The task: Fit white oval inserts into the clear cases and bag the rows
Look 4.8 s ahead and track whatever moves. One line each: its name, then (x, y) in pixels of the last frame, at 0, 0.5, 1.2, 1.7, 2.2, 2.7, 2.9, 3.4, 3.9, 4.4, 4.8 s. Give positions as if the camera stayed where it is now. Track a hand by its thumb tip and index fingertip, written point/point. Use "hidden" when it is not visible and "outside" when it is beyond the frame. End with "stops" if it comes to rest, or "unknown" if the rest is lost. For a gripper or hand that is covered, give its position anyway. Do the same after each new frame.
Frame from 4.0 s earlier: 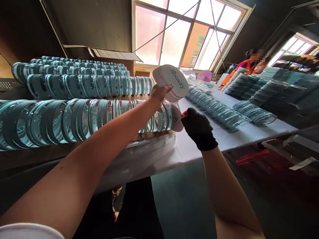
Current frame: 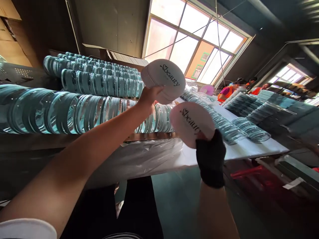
stack of white oval inserts: (163, 80) (159, 88) (158, 87) (152, 92) (142, 81) (141, 83) (141, 83) (141, 81) (142, 80) (124, 80) (123, 76)
white oval insert: (192, 123) (164, 121) hidden hidden hidden hidden hidden hidden hidden hidden hidden
white oval insert: hidden hidden hidden (166, 90) (163, 132) (152, 119) (149, 114) hidden hidden hidden hidden
white oval insert: hidden hidden hidden hidden hidden hidden hidden hidden hidden (158, 72) (141, 125)
left hand: (165, 87)/(163, 81) (161, 90)/(159, 85) (161, 90)/(158, 86) (160, 101)/(157, 98) (144, 84)/(139, 76) (144, 85)/(139, 77) (144, 85)/(140, 77) (144, 86)/(139, 78) (146, 85)/(143, 80) (133, 90)/(131, 84) (125, 81)/(122, 73)
right hand: (201, 133)/(203, 130) (168, 120)/(169, 118) (165, 120)/(161, 121) (173, 102)/(177, 90) (169, 139)/(170, 129) (157, 120)/(158, 120) (151, 118)/(151, 121) (146, 124)/(143, 120) (158, 104)/(159, 106) (165, 94)/(169, 86) (142, 132)/(145, 118)

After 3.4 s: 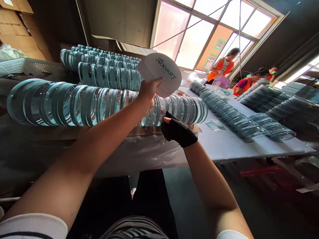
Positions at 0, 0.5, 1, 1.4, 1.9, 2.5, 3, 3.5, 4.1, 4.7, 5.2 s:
stack of white oval inserts: (160, 74) (161, 73) (146, 73) (142, 68) (142, 71) (140, 69) (133, 61) (120, 49) (121, 63) (121, 65) (115, 60)
white oval insert: hidden hidden (184, 63) (160, 120) (151, 110) hidden hidden hidden hidden hidden hidden
white oval insert: hidden hidden hidden hidden hidden hidden (141, 58) (166, 96) (135, 110) hidden hidden
left hand: (163, 79)/(157, 71) (165, 79)/(162, 73) (157, 83)/(153, 77) (145, 74)/(141, 66) (145, 75)/(141, 68) (143, 74)/(140, 63) (140, 70)/(136, 62) (128, 59)/(124, 50) (127, 69)/(122, 60) (126, 70)/(120, 58) (122, 70)/(119, 63)
right hand: (165, 120)/(160, 115) (178, 99)/(178, 101) (190, 89)/(194, 80) (162, 127)/(164, 113) (157, 112)/(156, 112) (150, 119)/(146, 117) (157, 78)/(160, 65) (163, 119)/(169, 101) (137, 109)/(141, 106) (128, 118)/(128, 110) (143, 78)/(147, 61)

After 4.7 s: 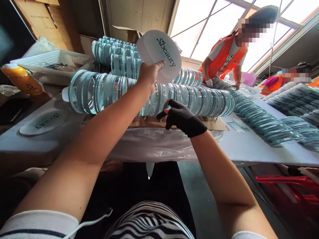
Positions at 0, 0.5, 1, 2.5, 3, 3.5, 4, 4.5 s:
stack of white oval inserts: (159, 56) (163, 51) (150, 33) (141, 50) (127, 29) (124, 48) (121, 73) (109, 50)
white oval insert: hidden (172, 48) (201, 67) hidden hidden hidden hidden hidden
white oval insert: hidden hidden hidden hidden hidden hidden (130, 70) (198, 45)
left hand: (165, 62)/(159, 49) (169, 62)/(165, 54) (154, 49)/(152, 36) (147, 58)/(139, 42) (129, 44)/(116, 21) unknown
right hand: (164, 110)/(161, 103) (187, 70)/(192, 53) (201, 94)/(207, 73) (146, 99)/(142, 101) (154, 103)/(158, 109) (213, 95)/(216, 93) (159, 82)/(164, 56) (209, 72)/(206, 67)

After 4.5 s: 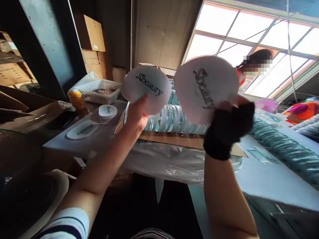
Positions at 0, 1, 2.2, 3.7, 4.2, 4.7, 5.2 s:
stack of white oval inserts: (147, 89) (156, 87) (139, 75) (136, 81) (123, 83) (76, 129) (76, 131)
white oval insert: (206, 89) (165, 117) hidden hidden hidden hidden hidden
white oval insert: hidden hidden hidden hidden (145, 77) (179, 104) (137, 116)
left hand: (153, 93)/(143, 84) (161, 88)/(157, 82) (148, 79)/(142, 71) (144, 83)/(141, 76) (139, 87)/(137, 81) (92, 122)/(80, 119) (133, 102)/(135, 99)
right hand: (215, 106)/(213, 102) (167, 120)/(165, 121) (192, 98)/(196, 82) (153, 115)/(151, 113) (158, 94)/(158, 81) (184, 112)/(193, 97) (139, 117)/(144, 103)

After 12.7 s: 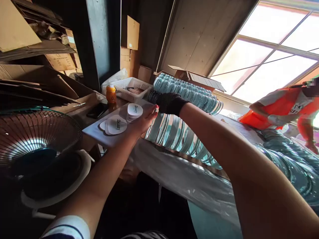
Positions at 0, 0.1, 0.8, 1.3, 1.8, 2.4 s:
right hand: (160, 111)/(160, 109) (160, 112)/(160, 110) (175, 121)/(176, 123) (174, 117)/(173, 120) (166, 151)/(165, 151) (188, 121)/(186, 121)

